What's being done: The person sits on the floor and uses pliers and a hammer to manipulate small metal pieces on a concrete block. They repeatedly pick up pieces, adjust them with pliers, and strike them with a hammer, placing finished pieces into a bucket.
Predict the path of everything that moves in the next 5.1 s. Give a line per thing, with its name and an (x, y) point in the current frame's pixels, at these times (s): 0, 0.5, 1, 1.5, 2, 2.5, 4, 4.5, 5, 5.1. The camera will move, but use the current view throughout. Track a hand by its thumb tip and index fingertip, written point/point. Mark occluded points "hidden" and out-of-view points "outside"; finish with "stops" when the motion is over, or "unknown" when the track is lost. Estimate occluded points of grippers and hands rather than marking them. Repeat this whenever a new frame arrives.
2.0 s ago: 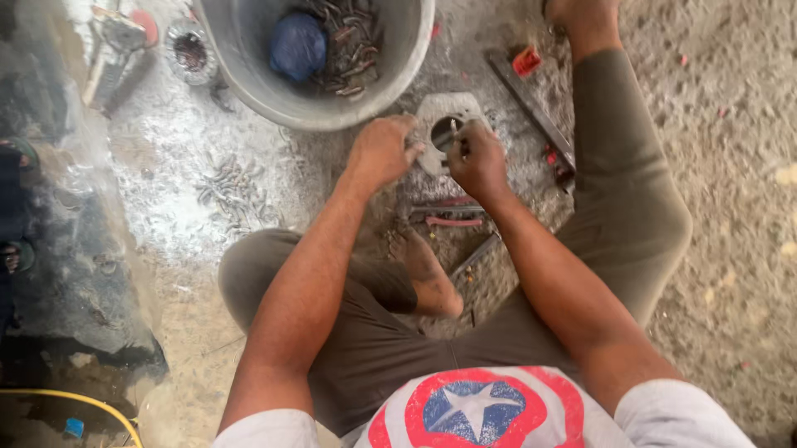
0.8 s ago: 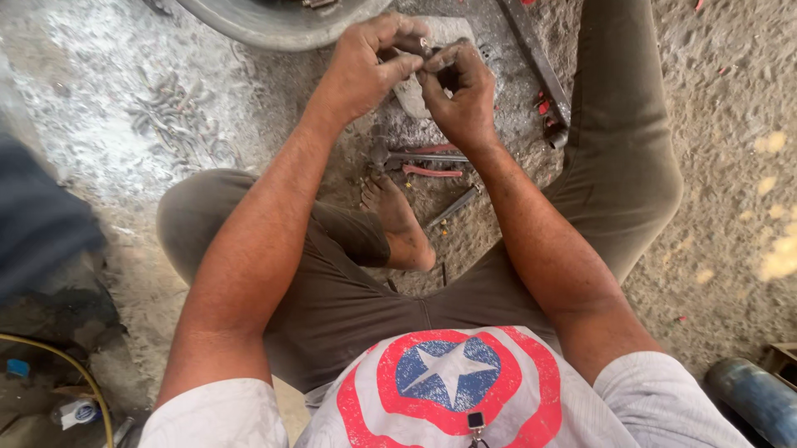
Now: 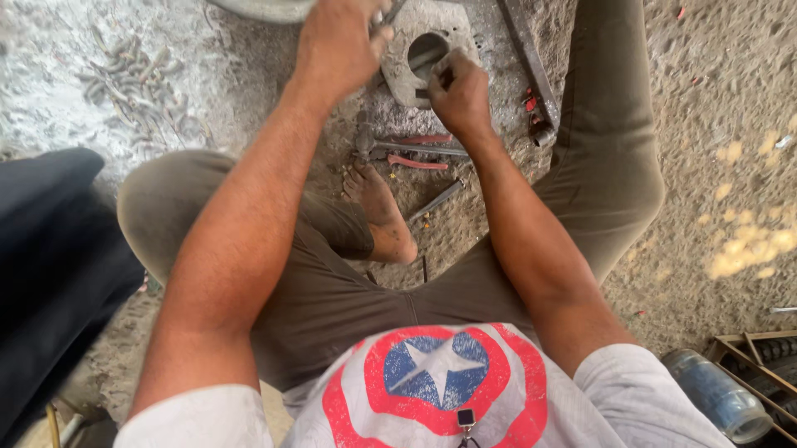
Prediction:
small bent metal tube: (380, 17) (387, 45) (415, 35) (401, 16) (392, 2) (393, 5) (395, 35) hidden hidden hidden
left hand: (396, 35)/(385, 12) (404, 53)/(394, 39) (418, 51)/(425, 34) (411, 25)/(412, 23) (403, 11)/(400, 22) (403, 14)/(400, 24) (406, 43)/(400, 31) unknown
right hand: (434, 62)/(438, 66) (429, 74)/(437, 69) (423, 55)/(436, 54) (439, 50)/(446, 48) (420, 78)/(424, 77) (394, 159)/(406, 138) (394, 158)/(408, 138) (394, 166)/(414, 143) (394, 165)/(406, 151) (385, 169)/(395, 160)

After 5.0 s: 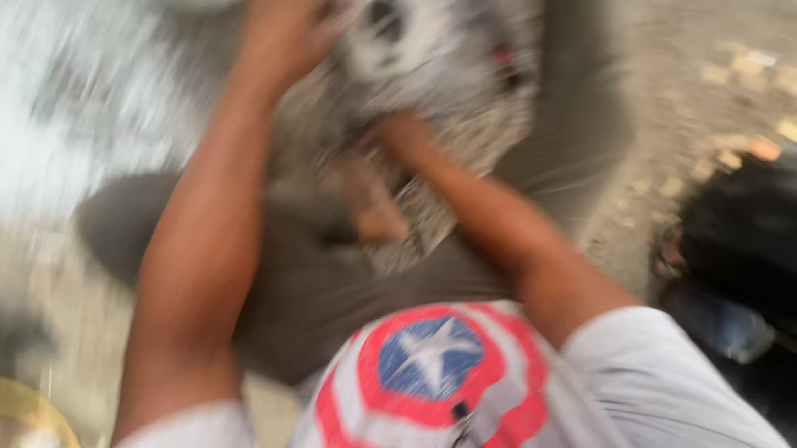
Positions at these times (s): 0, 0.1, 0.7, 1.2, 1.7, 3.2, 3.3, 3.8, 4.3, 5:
pliers with pink-red handles: (370, 124) (369, 123) (364, 118) (413, 68) (415, 61) (401, 77) (426, 83) (412, 72) (409, 75) (408, 76)
small bent metal tube: hidden hidden outside outside (351, 9) hidden hidden outside outside outside
left hand: (346, 26)/(325, 15) (343, 24)/(327, 11) (331, 9)/outside outside (355, 18)/outside (352, 10)/outside (351, 3)/outside outside outside outside
right hand: (371, 142)/(382, 125) (363, 148)/(372, 137) (371, 131)/(384, 128) (393, 108)/(422, 104) (416, 120)/(437, 98) (409, 118)/(426, 114) (418, 117)/(428, 109) (412, 124)/(420, 112) (408, 123)/(415, 110) (411, 117)/(427, 122)

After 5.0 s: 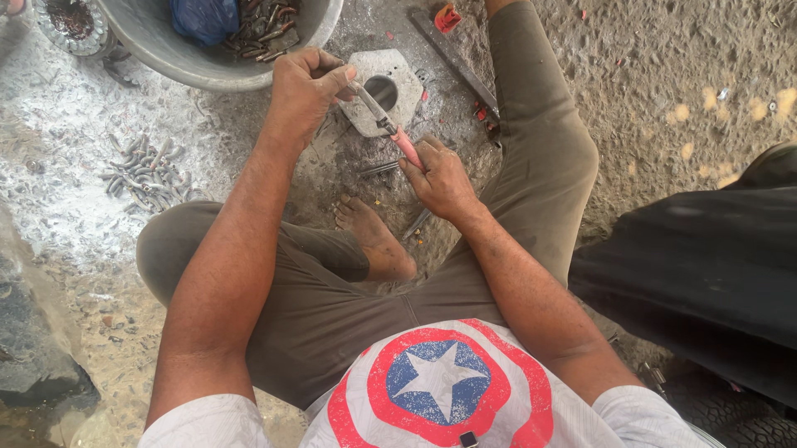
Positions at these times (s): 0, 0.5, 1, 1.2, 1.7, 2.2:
small bent metal tube: (347, 75) (342, 58) (341, 53) stops
left hand: (351, 69)/(346, 73) (348, 63)/(350, 65) (350, 55)/(353, 56) (355, 57)/(357, 56) (356, 50)/(358, 51) (355, 50)/(355, 52)
right hand: (401, 162)/(416, 166) (394, 173)/(399, 175) (408, 169)/(391, 183) (412, 166)/(396, 183) (411, 163)/(399, 178) (412, 157)/(401, 176)

